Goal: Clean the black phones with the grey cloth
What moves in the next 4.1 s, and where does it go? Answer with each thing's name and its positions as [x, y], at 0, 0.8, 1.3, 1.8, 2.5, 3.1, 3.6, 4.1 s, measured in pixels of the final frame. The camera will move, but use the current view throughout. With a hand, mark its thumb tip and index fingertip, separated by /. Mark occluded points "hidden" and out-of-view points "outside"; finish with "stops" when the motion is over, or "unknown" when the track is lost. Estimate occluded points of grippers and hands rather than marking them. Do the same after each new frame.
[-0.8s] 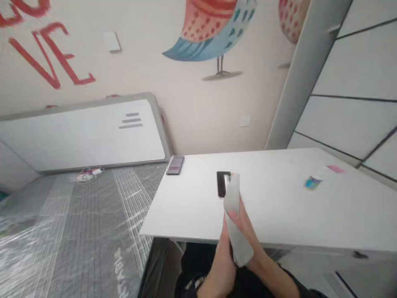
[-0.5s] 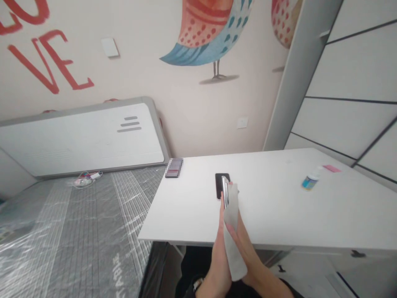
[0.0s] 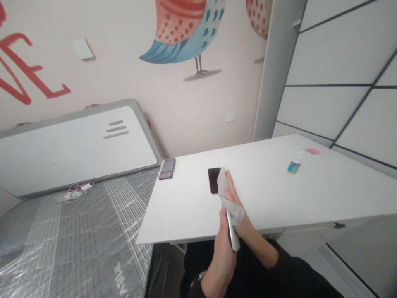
grey cloth: hidden [220, 217] [229, 205] [235, 206] [211, 213] [214, 193] [204, 192] [204, 200]
larger black phone: [230, 228] [227, 202] [226, 187] [220, 206] [209, 186] [205, 181] [202, 177] [203, 172]
left hand: [219, 206]/[227, 197] [210, 202]/[224, 190] [230, 202]/[223, 184] [220, 202]/[209, 184] [196, 197]/[211, 187] [197, 194]/[209, 182] [192, 192]/[206, 180] [190, 181]/[207, 172]

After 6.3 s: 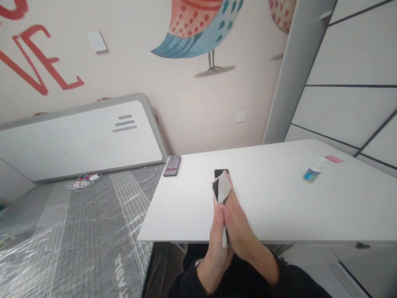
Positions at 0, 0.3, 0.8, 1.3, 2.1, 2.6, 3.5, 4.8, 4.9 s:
grey cloth: [224, 197] [220, 219] [221, 217] [243, 232] [238, 221] [275, 160] [275, 160] [259, 156] [251, 158]
larger black phone: [217, 195] [221, 191] [227, 184] [242, 207] [225, 227] [198, 220] [240, 190] [226, 186] [226, 186]
left hand: [212, 196]/[221, 185] [205, 194]/[220, 185] [207, 189]/[224, 182] [228, 206]/[223, 188] [215, 226]/[201, 213] [193, 202]/[189, 193] [223, 219]/[223, 200] [212, 217]/[216, 202] [211, 212]/[214, 197]
right hand: [219, 215]/[224, 188] [213, 220]/[209, 191] [213, 218]/[208, 189] [236, 209]/[223, 197] [235, 216]/[226, 214] [246, 170]/[245, 164] [240, 189]/[237, 177] [252, 158]/[255, 154] [248, 161]/[249, 158]

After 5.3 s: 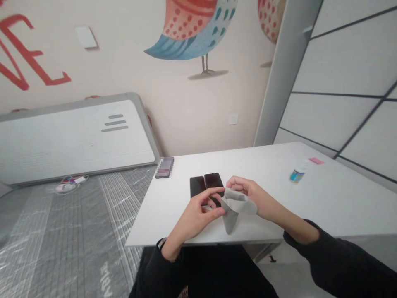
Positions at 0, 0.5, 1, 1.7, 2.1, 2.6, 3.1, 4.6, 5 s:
grey cloth: [235, 207] [220, 208] [228, 221] [230, 178] [257, 209] [269, 218] [261, 211] [290, 250] [279, 253]
left hand: [228, 210]/[227, 192] [212, 202]/[211, 208] [214, 227]/[206, 231] [204, 174]/[208, 172] [247, 232]/[249, 233] [237, 220]/[239, 208] [252, 246]/[253, 222] [256, 250]/[245, 260] [258, 250]/[248, 257]
right hand: [223, 200]/[227, 194] [220, 218]/[214, 194] [236, 196]/[237, 208] [242, 156]/[241, 164] [282, 217]/[281, 224] [264, 197]/[265, 205] [267, 217]/[261, 212] [293, 219]/[299, 230] [276, 203]/[283, 208]

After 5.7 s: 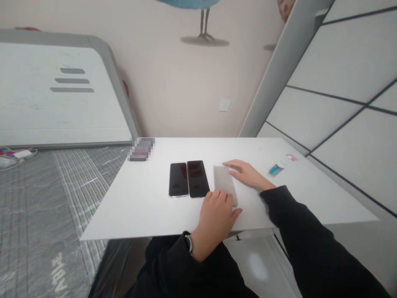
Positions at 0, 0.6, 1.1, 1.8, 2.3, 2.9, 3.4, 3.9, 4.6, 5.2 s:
grey cloth: [225, 184] [223, 180] [226, 188] [245, 230] [262, 240] [232, 178] stops
small spray bottle: [277, 168] [277, 168] [277, 168] [277, 168] [277, 168] [277, 168] [275, 173] [267, 180] [248, 176] [265, 172]
left hand: [239, 211]/[231, 203] [222, 193]/[222, 197] [220, 196]/[220, 204] [229, 216]/[230, 222] [232, 217]/[231, 225] [214, 162]/[213, 154] [207, 171]/[205, 157] [181, 159]/[179, 152] [181, 164]/[179, 154] [181, 171]/[176, 158]
right hand: [230, 172]/[223, 167] [233, 174]/[231, 177] [236, 186]/[231, 188] [253, 221]/[248, 222] [280, 228]/[272, 229] [238, 160]/[239, 154] [266, 166]/[263, 159] [269, 168]/[261, 159] [240, 179]/[237, 171] unknown

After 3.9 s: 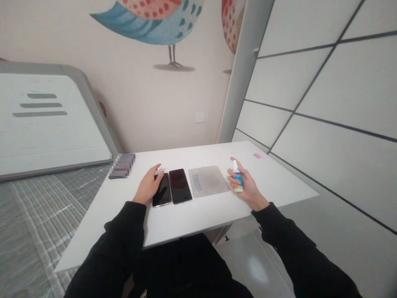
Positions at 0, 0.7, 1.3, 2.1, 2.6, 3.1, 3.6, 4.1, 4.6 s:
grey cloth: [208, 180] [208, 180] [208, 180] [208, 180] [209, 179] [201, 186] [190, 196] stops
larger black phone: [180, 185] [180, 185] [180, 185] [180, 185] [180, 185] [187, 207] [179, 213] stops
smaller black phone: [162, 190] [162, 190] [162, 190] [153, 197] [159, 173] [156, 177] stops
small spray bottle: [238, 178] [223, 177] [236, 172] [250, 165] stops
left hand: [163, 171]/[161, 165] [164, 175]/[161, 166] [164, 182]/[158, 171] [152, 210]/[141, 188] [159, 183]/[156, 173] [185, 229]/[187, 202] [179, 233]/[162, 200] [178, 233]/[159, 200] [178, 234]/[155, 200]
right hand: [236, 167]/[230, 161] [216, 180]/[213, 174] unknown

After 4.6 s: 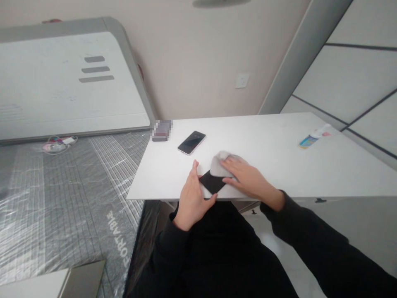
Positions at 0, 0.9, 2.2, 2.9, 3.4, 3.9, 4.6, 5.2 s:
grey cloth: [226, 165] [227, 169] [219, 177] [218, 180] [216, 184] [217, 181] [225, 171] [228, 170]
larger black phone: [216, 179] [215, 182] [222, 181] [223, 176] [224, 170] [226, 170] [214, 180] [215, 180]
right hand: [213, 200]/[208, 172] [214, 203]/[210, 172] [219, 187]/[213, 175] [216, 198]/[211, 174] [212, 202]/[208, 174] [213, 198]/[210, 172] [212, 198]/[209, 173] [214, 193]/[212, 171]

